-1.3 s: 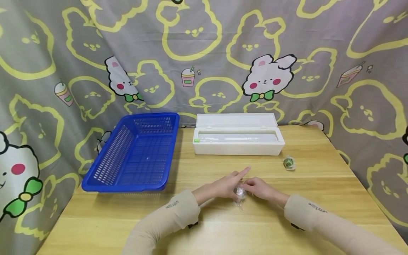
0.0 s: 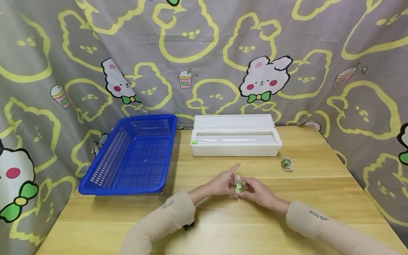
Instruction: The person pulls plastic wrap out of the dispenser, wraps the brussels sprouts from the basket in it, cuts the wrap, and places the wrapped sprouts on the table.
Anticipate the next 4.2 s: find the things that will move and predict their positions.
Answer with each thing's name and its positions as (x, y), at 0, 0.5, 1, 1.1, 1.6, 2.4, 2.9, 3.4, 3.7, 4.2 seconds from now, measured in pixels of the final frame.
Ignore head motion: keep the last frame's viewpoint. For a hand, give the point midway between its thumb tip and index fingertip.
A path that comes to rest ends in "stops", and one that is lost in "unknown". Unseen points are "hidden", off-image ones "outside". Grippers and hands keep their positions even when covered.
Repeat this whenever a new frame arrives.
left hand: (240, 181) (242, 179) (241, 179) (240, 179) (240, 181) (242, 190) (241, 194) (237, 192) (231, 187) unknown

